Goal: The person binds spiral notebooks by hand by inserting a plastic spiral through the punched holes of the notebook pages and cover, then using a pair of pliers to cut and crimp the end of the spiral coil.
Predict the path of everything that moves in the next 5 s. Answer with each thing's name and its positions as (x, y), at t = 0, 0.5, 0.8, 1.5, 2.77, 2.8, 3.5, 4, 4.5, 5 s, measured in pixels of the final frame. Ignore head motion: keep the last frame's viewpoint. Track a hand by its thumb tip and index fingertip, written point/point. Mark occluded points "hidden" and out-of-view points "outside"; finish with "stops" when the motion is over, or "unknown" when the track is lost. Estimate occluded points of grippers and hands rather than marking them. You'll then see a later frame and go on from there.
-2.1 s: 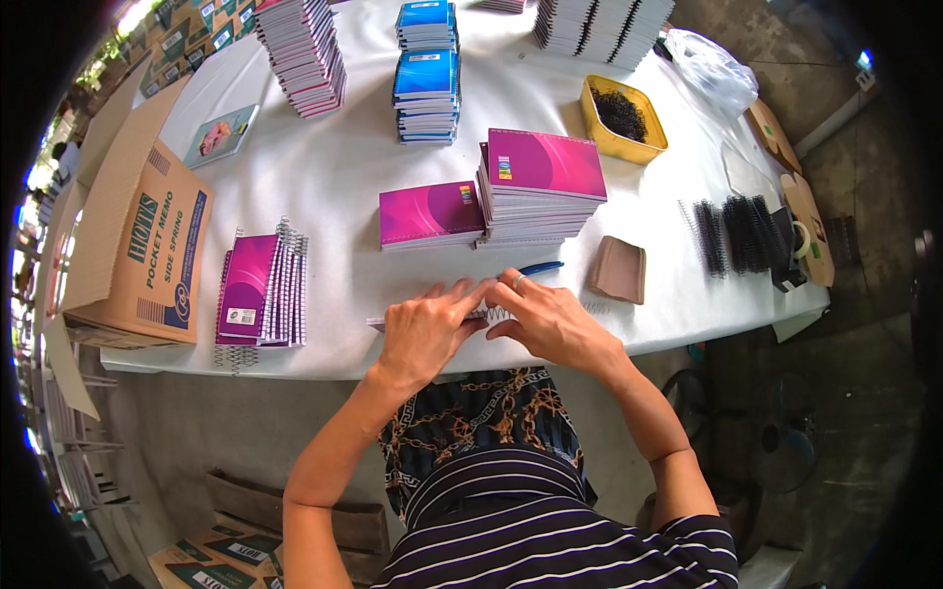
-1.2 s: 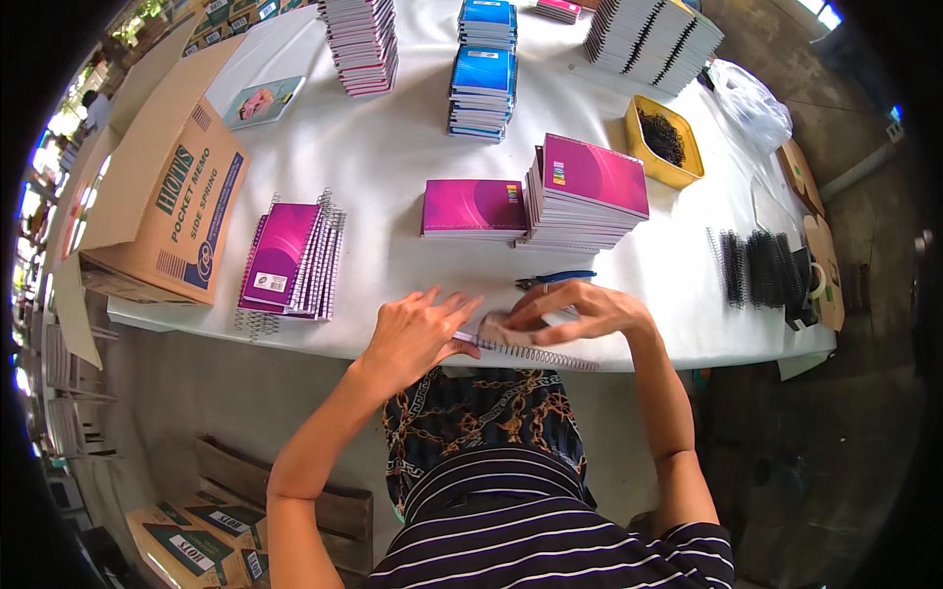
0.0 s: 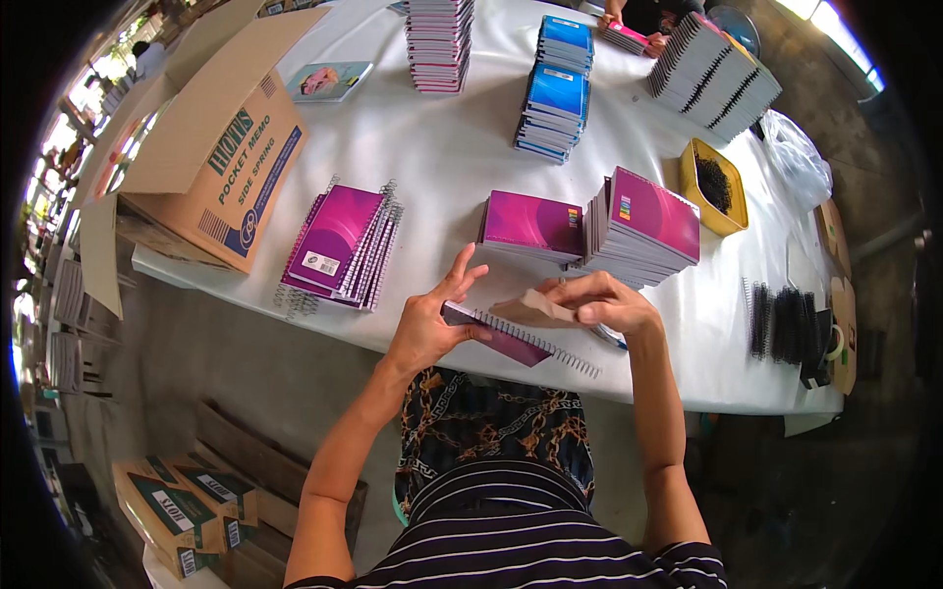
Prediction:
magenta pocket notebook: (498, 334) (500, 332) (499, 335) (492, 320) (333, 224) (333, 229) (324, 238) stops
magenta pocket notebook: (533, 222) (533, 222) (533, 222) (533, 222) (533, 222) (533, 222) (533, 222) (533, 222) (534, 237) (520, 333)
black spiral coil: (530, 340) (517, 328) (517, 323) (504, 311) (343, 213) (345, 210) (300, 235) stops
brown folded pad: (533, 309) (512, 307) (656, 320) (693, 319) stops
blue-handled pliers: (609, 333) (609, 333) (609, 333) (585, 310) (588, 308) (601, 314) stops
left hand: (495, 341)/(468, 240) (495, 341)/(465, 243) (478, 336)/(490, 290) (478, 336)/(481, 293) (343, 257)/(329, 194) (333, 257)/(322, 193) (312, 213)/(324, 197) (325, 212)/(324, 193) (449, 317)/(433, 260) (502, 344)/(522, 308)
right hand: (573, 322)/(533, 309) (539, 324)/(514, 302) (669, 345)/(659, 318) (580, 322)/(581, 300) (570, 317)/(581, 282) (560, 315)/(572, 274) (414, 212)/(408, 191) (406, 240)/(383, 195) (529, 262)/(509, 221) (553, 335)/(580, 291)

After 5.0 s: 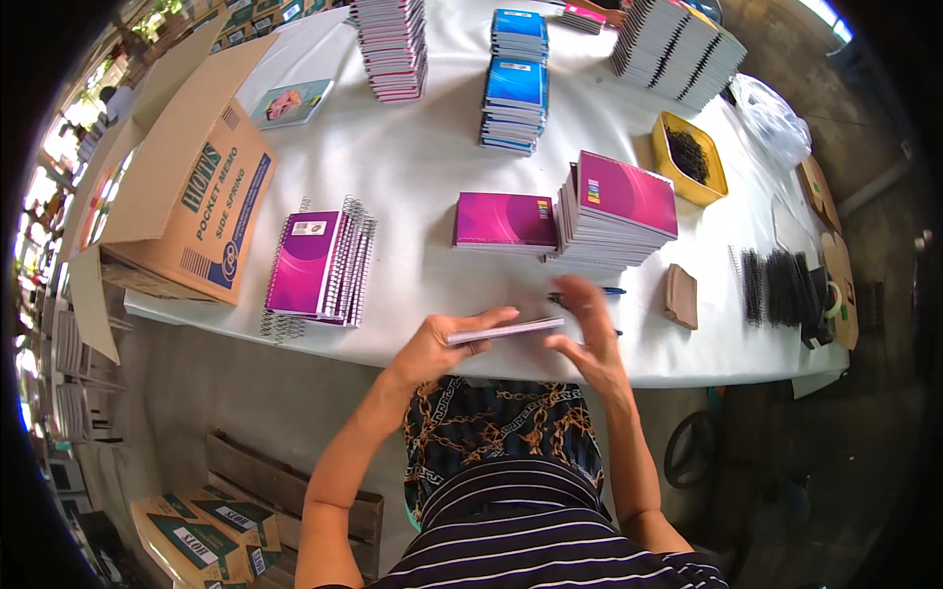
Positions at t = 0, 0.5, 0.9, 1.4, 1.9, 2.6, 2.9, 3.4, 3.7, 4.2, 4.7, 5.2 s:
magenta pocket notebook: (505, 331) (515, 320) (517, 332) (506, 333) (510, 332) (507, 329) (504, 325) (501, 330) (495, 340) (503, 351) (511, 336) (509, 331)
black spiral coil: hidden hidden hidden hidden hidden (584, 330) (591, 337) (605, 333) (573, 360) (566, 360) (567, 345) (562, 336)
brown folded pad: (679, 296) (679, 296) (679, 296) (679, 296) (679, 296) (679, 296) (679, 296) (679, 296) (679, 296) (697, 292) (546, 320) (557, 315)
left hand: (488, 345)/(505, 306) (539, 343)/(539, 259) (536, 345)/(553, 292) (528, 343)/(542, 296) (529, 345)/(544, 296) (536, 342)/(544, 295) (533, 338)/(548, 290) (540, 341)/(561, 294) (534, 365)/(550, 334) (519, 360)/(538, 309) (523, 348)/(531, 297) (523, 342)/(523, 290)
right hand: (538, 330)/(561, 282) (515, 338)/(531, 313) (733, 272)/(744, 271) (697, 258)/(697, 246) (761, 242)/(757, 242) (568, 339)/(563, 320) (567, 340)/(561, 329) (561, 336)/(564, 317) (637, 327)/(640, 299) (691, 327)/(691, 271) (572, 330)/(545, 308) (567, 325)/(542, 303)

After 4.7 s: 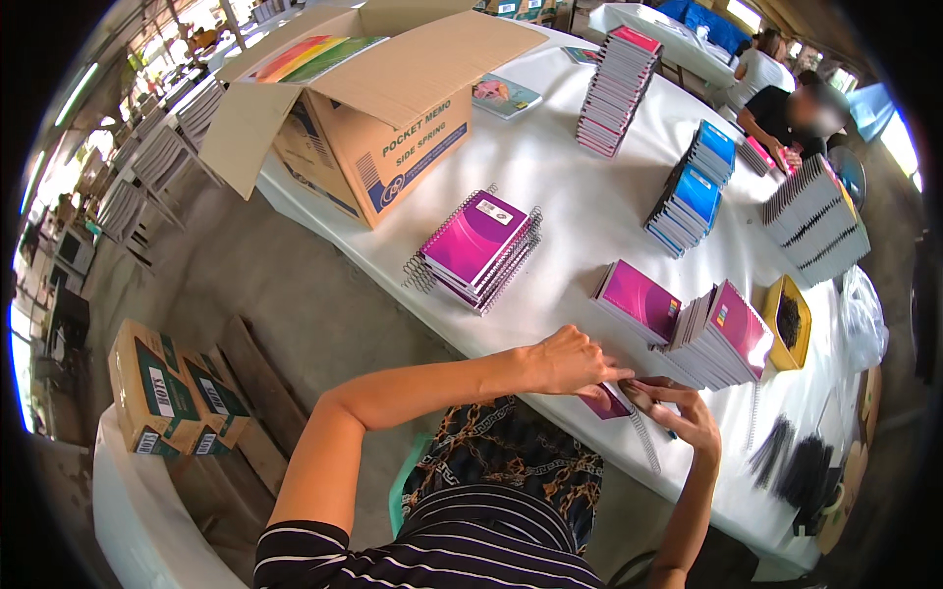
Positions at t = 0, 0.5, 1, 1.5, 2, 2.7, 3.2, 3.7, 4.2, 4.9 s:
magenta pocket notebook: (597, 393) (597, 388) (598, 384) (585, 376) (598, 380) (604, 388) (606, 389) (583, 347) (590, 351) (486, 235)
black spiral coil: (639, 423) (640, 414) (649, 411) (634, 411) (637, 406) (634, 397) (618, 392) (598, 356) (605, 359) (511, 249)
brown folded pad: (638, 395) (649, 394) (654, 388) (630, 381) (627, 375) (634, 369) (693, 408) (721, 443) stops
blue-handled pliers: (667, 426) (667, 426) (667, 426) (667, 426) (667, 426) (667, 426) (667, 426) (663, 398) (595, 422) (678, 390)
left hand: (599, 408)/(627, 371) (602, 404)/(623, 362) (599, 394)/(627, 344) (595, 396)/(617, 344) (591, 384)/(616, 305) (590, 383)/(606, 306) (587, 384)/(605, 353) (578, 384)/(591, 346) (587, 380)/(604, 343) (487, 306)/(513, 240)
right hand: (651, 412)/(637, 385) (651, 406)/(636, 380) (684, 398)/(651, 378) (640, 399)/(624, 375) (636, 389)/(622, 372) (645, 388)/(623, 365) (679, 424)/(688, 397) (642, 408)/(655, 383) (586, 419)/(578, 429) (625, 323)/(639, 288)

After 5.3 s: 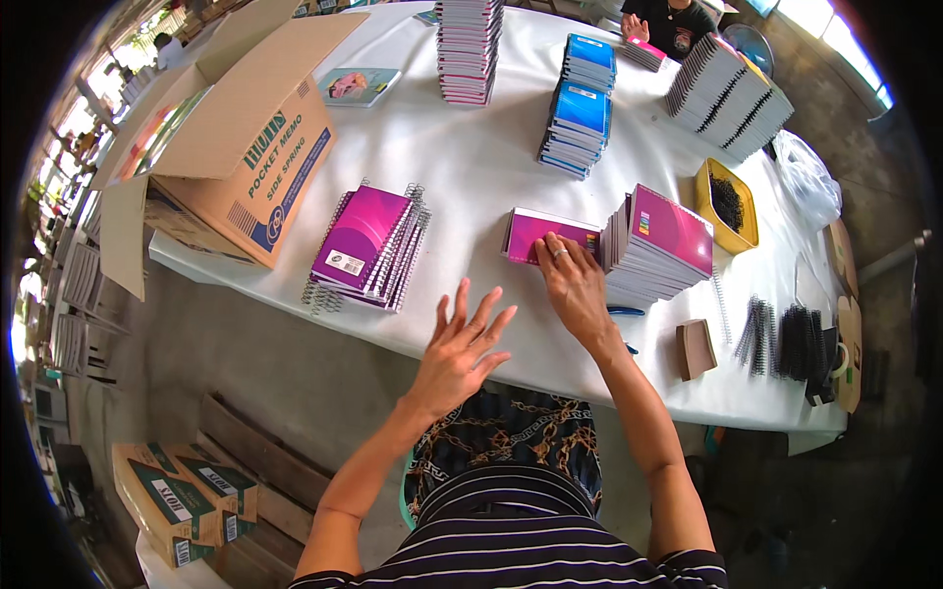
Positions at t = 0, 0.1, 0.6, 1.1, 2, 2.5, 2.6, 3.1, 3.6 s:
magenta pocket notebook: (553, 240) (552, 247) (577, 308) (549, 334) (546, 334) (541, 330) (540, 330) (542, 338) (529, 353)
black spiral coil: (722, 305) (722, 305) (722, 305) (722, 305) (639, 343) (624, 353) (626, 351) (633, 364) (602, 392)
left hand: (502, 358)/(513, 306) (517, 352)/(530, 302) (535, 333)/(562, 294) (551, 339)/(524, 255) (570, 353)/(589, 310) (568, 352)/(591, 308) (568, 352)/(592, 307) (580, 357)/(598, 324) (559, 384)/(583, 361)
right hand: (551, 274)/(544, 239) (550, 278)/(543, 244) (585, 311)/(618, 274) (538, 343)/(557, 326) (625, 351)/(623, 334) (593, 359)/(591, 342) (596, 353)/(600, 336) (596, 364)/(597, 353) (682, 388)/(689, 348)

